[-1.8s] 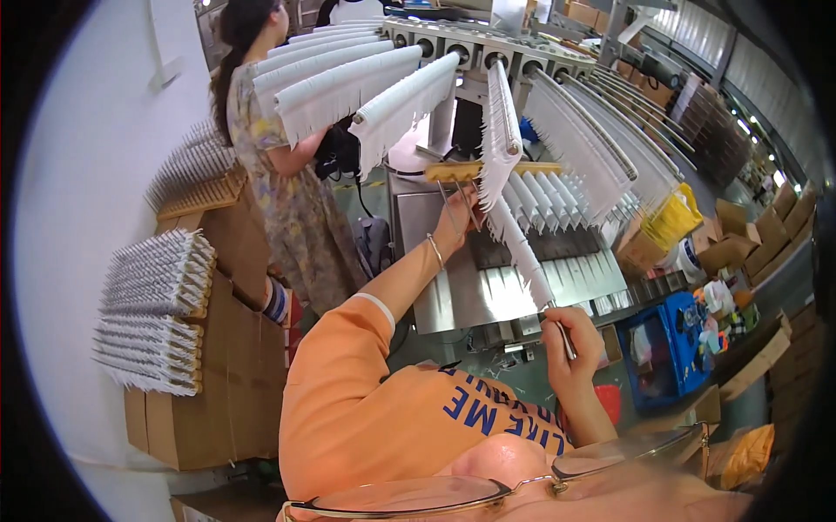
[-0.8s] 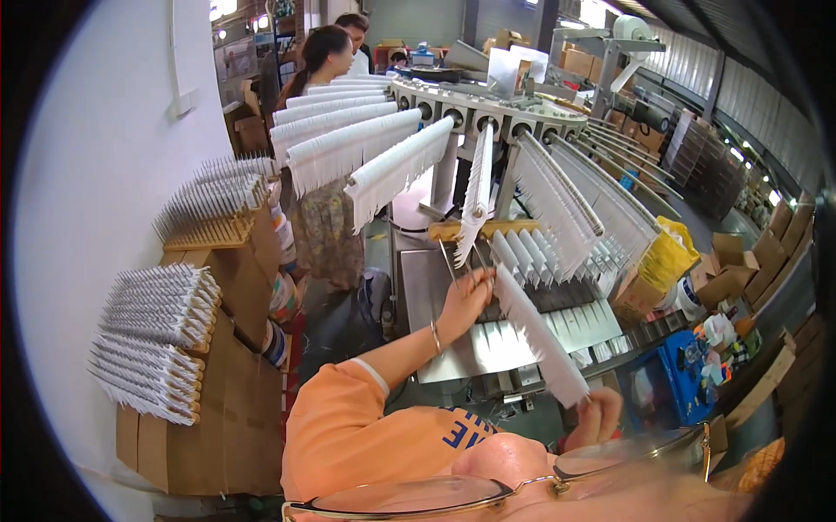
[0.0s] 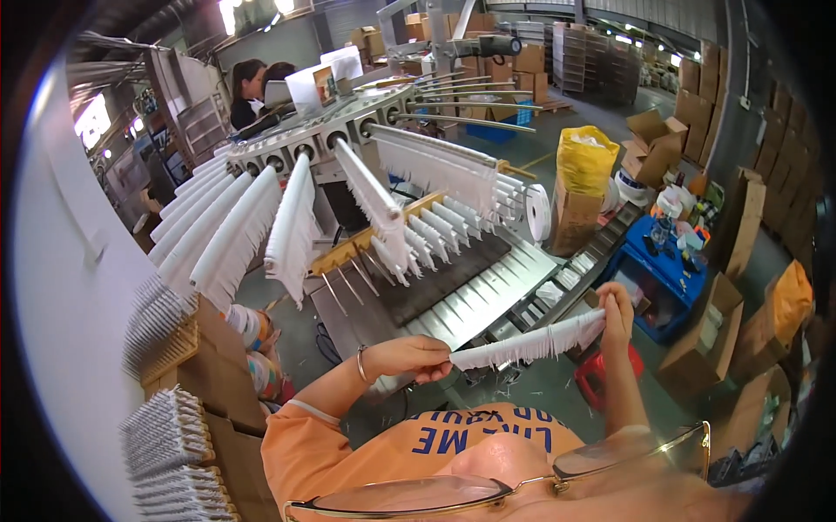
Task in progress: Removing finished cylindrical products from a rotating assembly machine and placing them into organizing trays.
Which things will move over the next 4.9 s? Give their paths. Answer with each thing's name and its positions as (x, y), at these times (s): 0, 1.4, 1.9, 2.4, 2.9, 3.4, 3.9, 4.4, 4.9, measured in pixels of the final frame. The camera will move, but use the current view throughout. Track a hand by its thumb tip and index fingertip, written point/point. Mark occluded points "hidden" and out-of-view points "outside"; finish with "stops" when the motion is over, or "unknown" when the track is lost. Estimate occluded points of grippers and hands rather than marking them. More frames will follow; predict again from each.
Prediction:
thin metal transfer rod: (529, 339) (642, 236) (639, 238) (636, 237) (643, 243) (637, 246) (616, 249) (617, 179) (555, 137)
bunch of white fringed sleeves: (529, 345) (642, 240) (639, 241) (637, 243) (643, 252) (638, 256) (619, 257) (616, 194) (538, 150)
left hand: (450, 349)/(444, 374) (615, 217)/(619, 202) (608, 209)/(609, 204) (573, 198)/(575, 196) (578, 223)/(581, 220) (578, 233)/(581, 231) (544, 223)/(547, 220) (525, 149)/(537, 123) (518, 233)/(528, 203)
right hand: (612, 295)/(603, 292) (670, 256)/(671, 253) (678, 259)/(678, 257) (682, 258)/(683, 257) (689, 252)/(687, 247) (689, 251)/(686, 246) (682, 261)/(675, 262) (702, 228)/(685, 220) (602, 157)/(592, 147)

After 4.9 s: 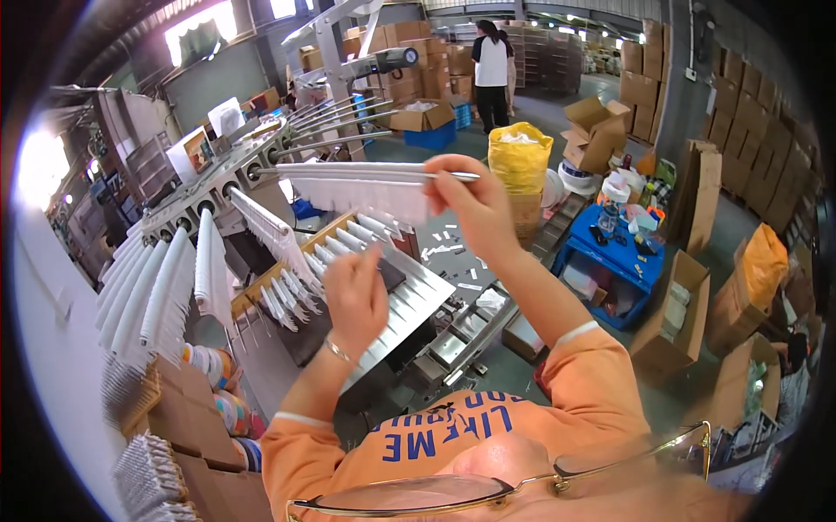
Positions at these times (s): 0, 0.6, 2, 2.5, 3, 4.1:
thin metal transfer rod: (379, 170) (326, 170) (352, 170) (492, 183) (424, 369) (296, 373)
bunch of white fringed sleeves: (359, 191) (313, 192) stops
left hand: (369, 274)/(369, 244) (294, 386)/(294, 379) (293, 385)/(295, 382) (294, 388)/(296, 385) (378, 388)/(387, 361) (259, 343)/(257, 330)
right hand: (440, 178)/(429, 169) (412, 149)/(407, 177) (452, 150)/(434, 176) (627, 205)/(604, 222) (493, 328)/(476, 348) (373, 434)/(361, 419)

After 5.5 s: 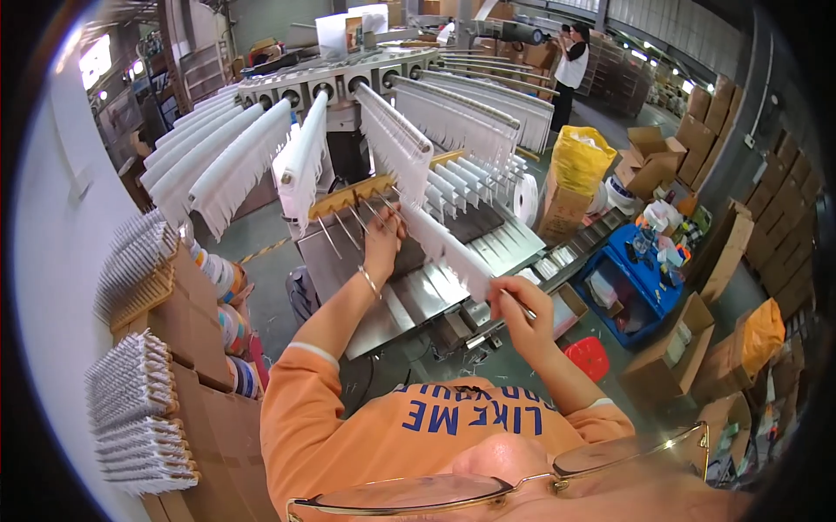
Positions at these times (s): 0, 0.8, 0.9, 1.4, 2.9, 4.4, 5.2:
thin metal transfer rod: (468, 261) (543, 283) (564, 259) (587, 180) (597, 116) (514, 86) (579, 116)
bunch of white fringed sleeves: (447, 251) (535, 291) (555, 268) (581, 177) (587, 129) (505, 92) (507, 98)
left hand: (391, 211)/(401, 210) (473, 287)/(460, 315) (495, 281)/(493, 301) (599, 240)/(603, 242) (522, 97)/(527, 77) (431, 303)/(433, 299) (420, 303)/(421, 297)
right hand: (509, 297)/(499, 286) (607, 259)/(603, 255) (629, 247)/(626, 242) (597, 249)/(599, 243) (654, 138)/(641, 134) (567, 90)/(554, 104) (637, 130)/(626, 139)

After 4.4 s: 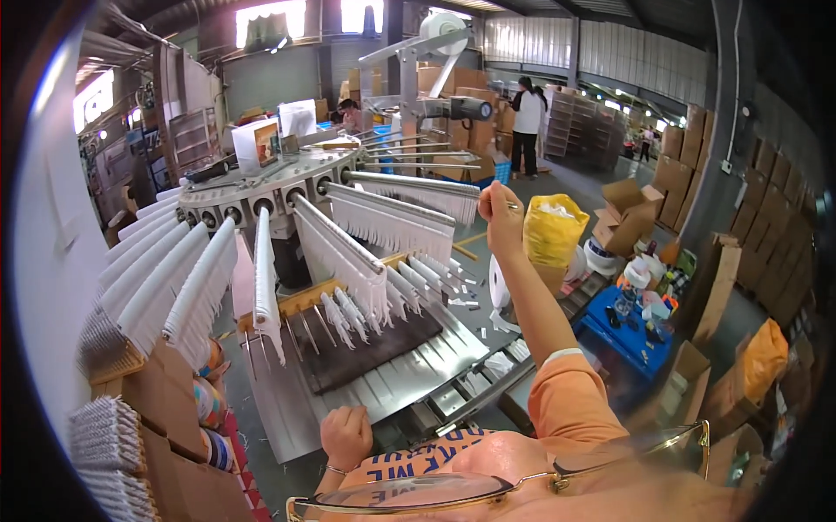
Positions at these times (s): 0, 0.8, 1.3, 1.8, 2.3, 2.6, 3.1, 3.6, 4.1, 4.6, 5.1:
thin metal transfer rod: (438, 187) (520, 208) (500, 379) (431, 357) (388, 376) (392, 391) (385, 387) (374, 388) (361, 368) (356, 356) (395, 376)
bunch of white fringed sleeves: hidden hidden hidden hidden hidden hidden hidden (355, 318) (357, 321) (333, 304) (391, 377)
left hand: (364, 416)/(365, 413) (348, 418)/(350, 412) (452, 398)/(474, 371) (434, 356)/(444, 347) (373, 385)/(379, 365) (325, 315)/(330, 313) (331, 300)/(335, 308) (326, 295)/(336, 303) (334, 308)/(338, 310) (318, 313)/(317, 294) (360, 350)/(370, 351)
right hand: (499, 183)/(485, 201) (590, 211)/(576, 225) (547, 354)/(531, 370) (423, 445)/(428, 429) (434, 435)/(433, 427) (447, 454)/(444, 441) (425, 433)/(422, 423) (415, 439)/(412, 427) (393, 415)/(390, 402) (359, 393)/(371, 385) (425, 421)/(424, 412)

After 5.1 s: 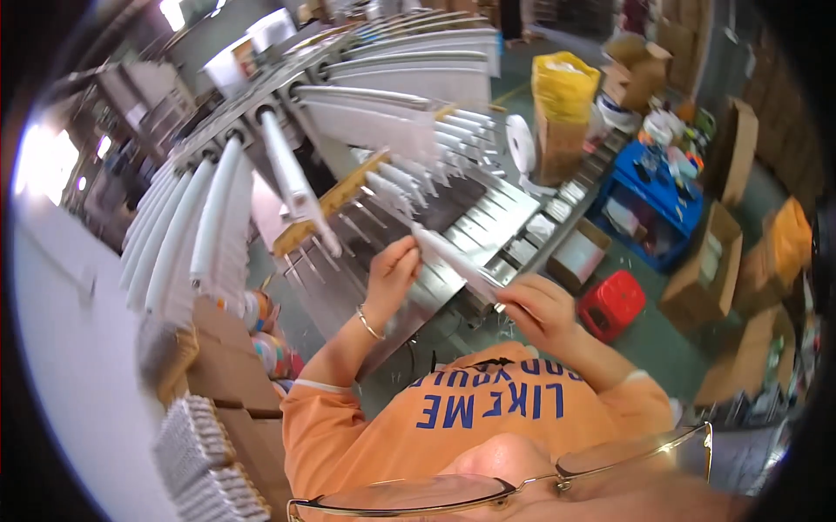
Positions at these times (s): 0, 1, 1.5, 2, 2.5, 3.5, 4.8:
thin metal transfer rod: (457, 261) (517, 270) (659, 260) (692, 208) (684, 155) (675, 171) (687, 194)
bunch of white fringed sleeves: (453, 264) (520, 277) (658, 258) (695, 209) (683, 159) (672, 178) (685, 206)
left hand: (407, 243)/(418, 242) (420, 270)/(427, 256) (601, 253)/(593, 260) (677, 218)/(675, 228) (698, 205)/(699, 205) (708, 193)/(708, 188) (666, 175)/(668, 172)
right hand: (507, 305)/(505, 294) (605, 283)/(594, 279) (697, 255)/(693, 252) (726, 228)/(727, 226) (700, 209)/(701, 205) (709, 205)/(708, 201) (721, 222)/(721, 217)

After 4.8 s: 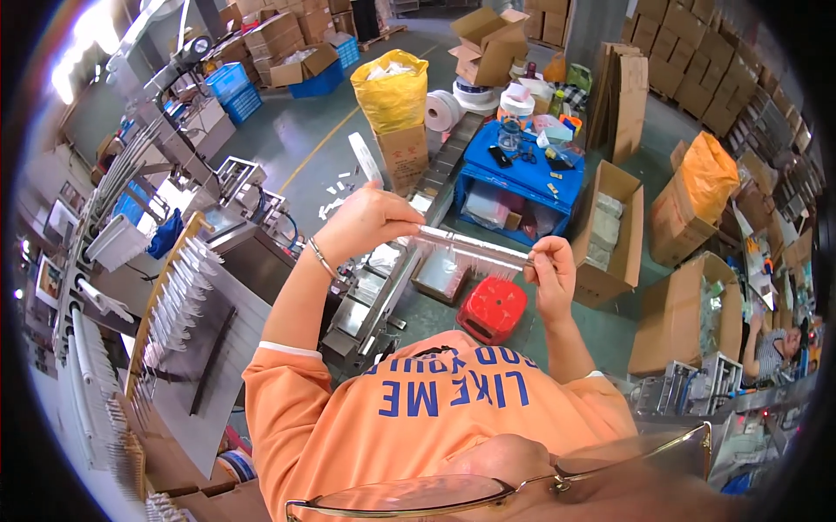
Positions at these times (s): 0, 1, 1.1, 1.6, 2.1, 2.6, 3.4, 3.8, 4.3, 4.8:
thin metal transfer rod: (457, 240) (446, 238) (450, 238) (450, 236) (480, 235) (463, 238) (399, 243) (383, 249) (377, 269) (339, 305)
bunch of white fringed sleeves: (464, 253) (447, 250) (454, 249) (460, 251) (479, 248) (451, 248) (405, 252) (389, 261) (379, 279) (345, 310)
small white sleeve piece: hidden hidden hidden hidden hidden hidden hidden hidden (168, 340) (266, 349)
left hand: (411, 226)/(417, 219) (376, 216)/(381, 186) (379, 219)/(383, 187) (366, 204)/(366, 185) (386, 228)/(393, 226) (348, 224)/(353, 214) (308, 253)/(318, 242) (192, 355)/(191, 356) (178, 351)/(174, 346) (277, 350)/(285, 339)
right hand: (539, 255)/(537, 249) (548, 252)/(547, 244) (549, 251)/(548, 245) (554, 253)/(553, 247) (572, 229)/(572, 225) (556, 225)/(535, 227) (508, 208)/(494, 221) (471, 213)/(460, 224) (462, 232)/(452, 243) (433, 241)/(425, 258)

